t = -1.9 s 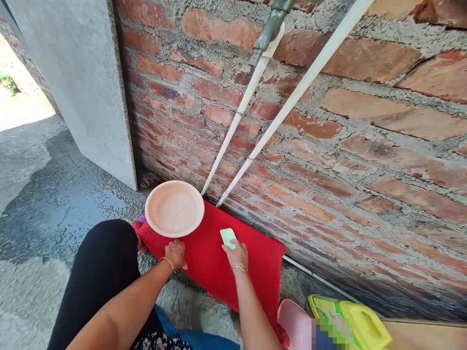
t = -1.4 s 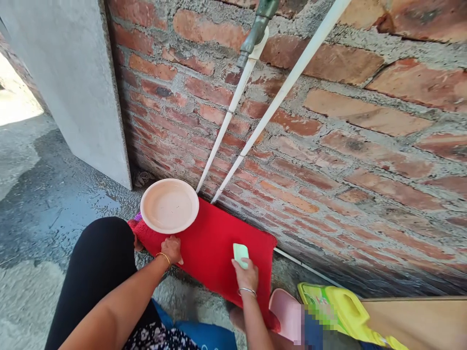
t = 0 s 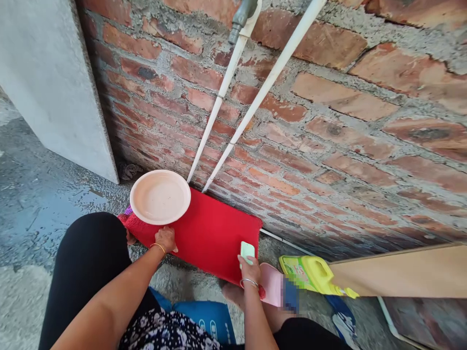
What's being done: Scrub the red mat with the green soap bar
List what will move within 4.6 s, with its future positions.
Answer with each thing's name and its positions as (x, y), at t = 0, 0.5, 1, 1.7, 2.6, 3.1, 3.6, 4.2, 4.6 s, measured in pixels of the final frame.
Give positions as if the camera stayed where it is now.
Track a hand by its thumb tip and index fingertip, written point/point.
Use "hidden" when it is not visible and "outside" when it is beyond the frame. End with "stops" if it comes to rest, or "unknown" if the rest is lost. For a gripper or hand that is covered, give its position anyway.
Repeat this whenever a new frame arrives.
light green soap bar: (247, 253) (192, 240) (257, 268) (251, 266) (243, 248) (206, 226) (235, 238) stops
right hand: (239, 253)/(244, 255) (190, 251)/(194, 243) (248, 263)/(251, 266) (241, 264)/(247, 268) (234, 249)/(239, 251) (203, 235)/(207, 230) (227, 241)/(233, 241) stops

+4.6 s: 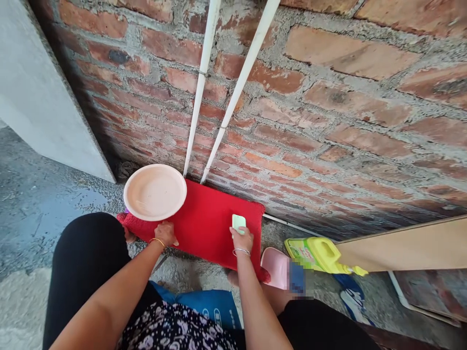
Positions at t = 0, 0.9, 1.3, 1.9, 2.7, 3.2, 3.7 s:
light green soap bar: (239, 225) (243, 222) (199, 204) (249, 223) (248, 230) (193, 222) (225, 228)
right hand: (231, 227)/(236, 228) (235, 224)/(240, 225) (197, 212)/(201, 207) (239, 223)/(245, 227) (238, 230)/(244, 232) (192, 231)/(195, 224) (219, 232)/(228, 226)

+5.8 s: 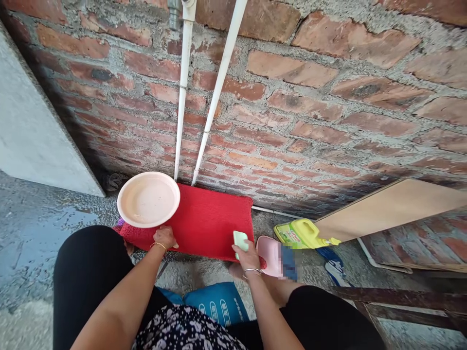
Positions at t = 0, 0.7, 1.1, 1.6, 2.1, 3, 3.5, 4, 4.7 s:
light green soap bar: (241, 241) (248, 251) (252, 258) (200, 224) (252, 236) (244, 225) (257, 233) (237, 223) (247, 220)

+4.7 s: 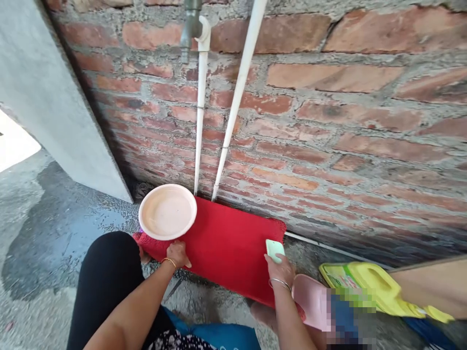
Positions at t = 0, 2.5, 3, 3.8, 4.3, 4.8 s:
light green soap bar: (275, 251) hidden hidden (225, 224) (206, 207) (238, 223)

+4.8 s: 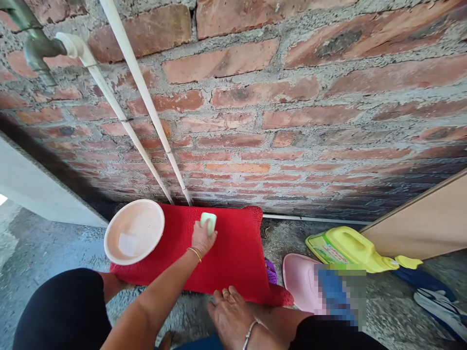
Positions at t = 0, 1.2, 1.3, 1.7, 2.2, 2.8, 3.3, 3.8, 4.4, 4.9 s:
light green soap bar: (208, 224) (231, 248) (235, 251) (188, 223) (214, 283) (210, 269) (186, 233) (219, 242) (218, 241) (213, 231)
left hand: (215, 233)/(207, 220) (233, 264)/(229, 243) (237, 270)/(233, 246) (197, 228)/(188, 221) (211, 297)/(217, 273) (172, 278)/(174, 253) (176, 260)/(175, 244) (177, 261)/(175, 244) (171, 266)/(164, 256) (169, 272)/(165, 259)
right hand: (214, 322)/(208, 308) (214, 318)/(210, 307) (214, 319)/(210, 307) (216, 322)/(209, 308) (222, 301)/(209, 259) (215, 288)/(212, 260) (184, 243)/(188, 230) (215, 249)/(224, 239) (214, 247)/(224, 239) (212, 242)/(217, 229)

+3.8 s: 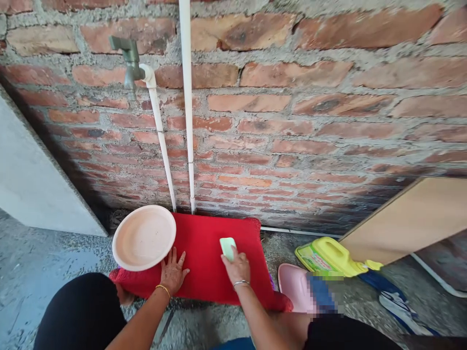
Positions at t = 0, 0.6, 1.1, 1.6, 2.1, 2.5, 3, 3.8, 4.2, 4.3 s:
light green soap bar: (228, 249) (227, 248) (221, 239) (213, 231) (237, 234) (210, 225) (226, 223) (198, 215) (249, 230) (243, 231)
left hand: (186, 268)/(183, 252) (182, 273)/(172, 264) (180, 279)/(174, 266) stops
right hand: (225, 255)/(232, 246) (225, 253)/(232, 246) (221, 249)/(225, 237) (211, 239)/(217, 231) (234, 241)/(242, 233) (207, 233)/(213, 225) (224, 230)/(230, 223) (198, 222)/(202, 216) (241, 233)/(249, 234) (236, 234)/(243, 234)

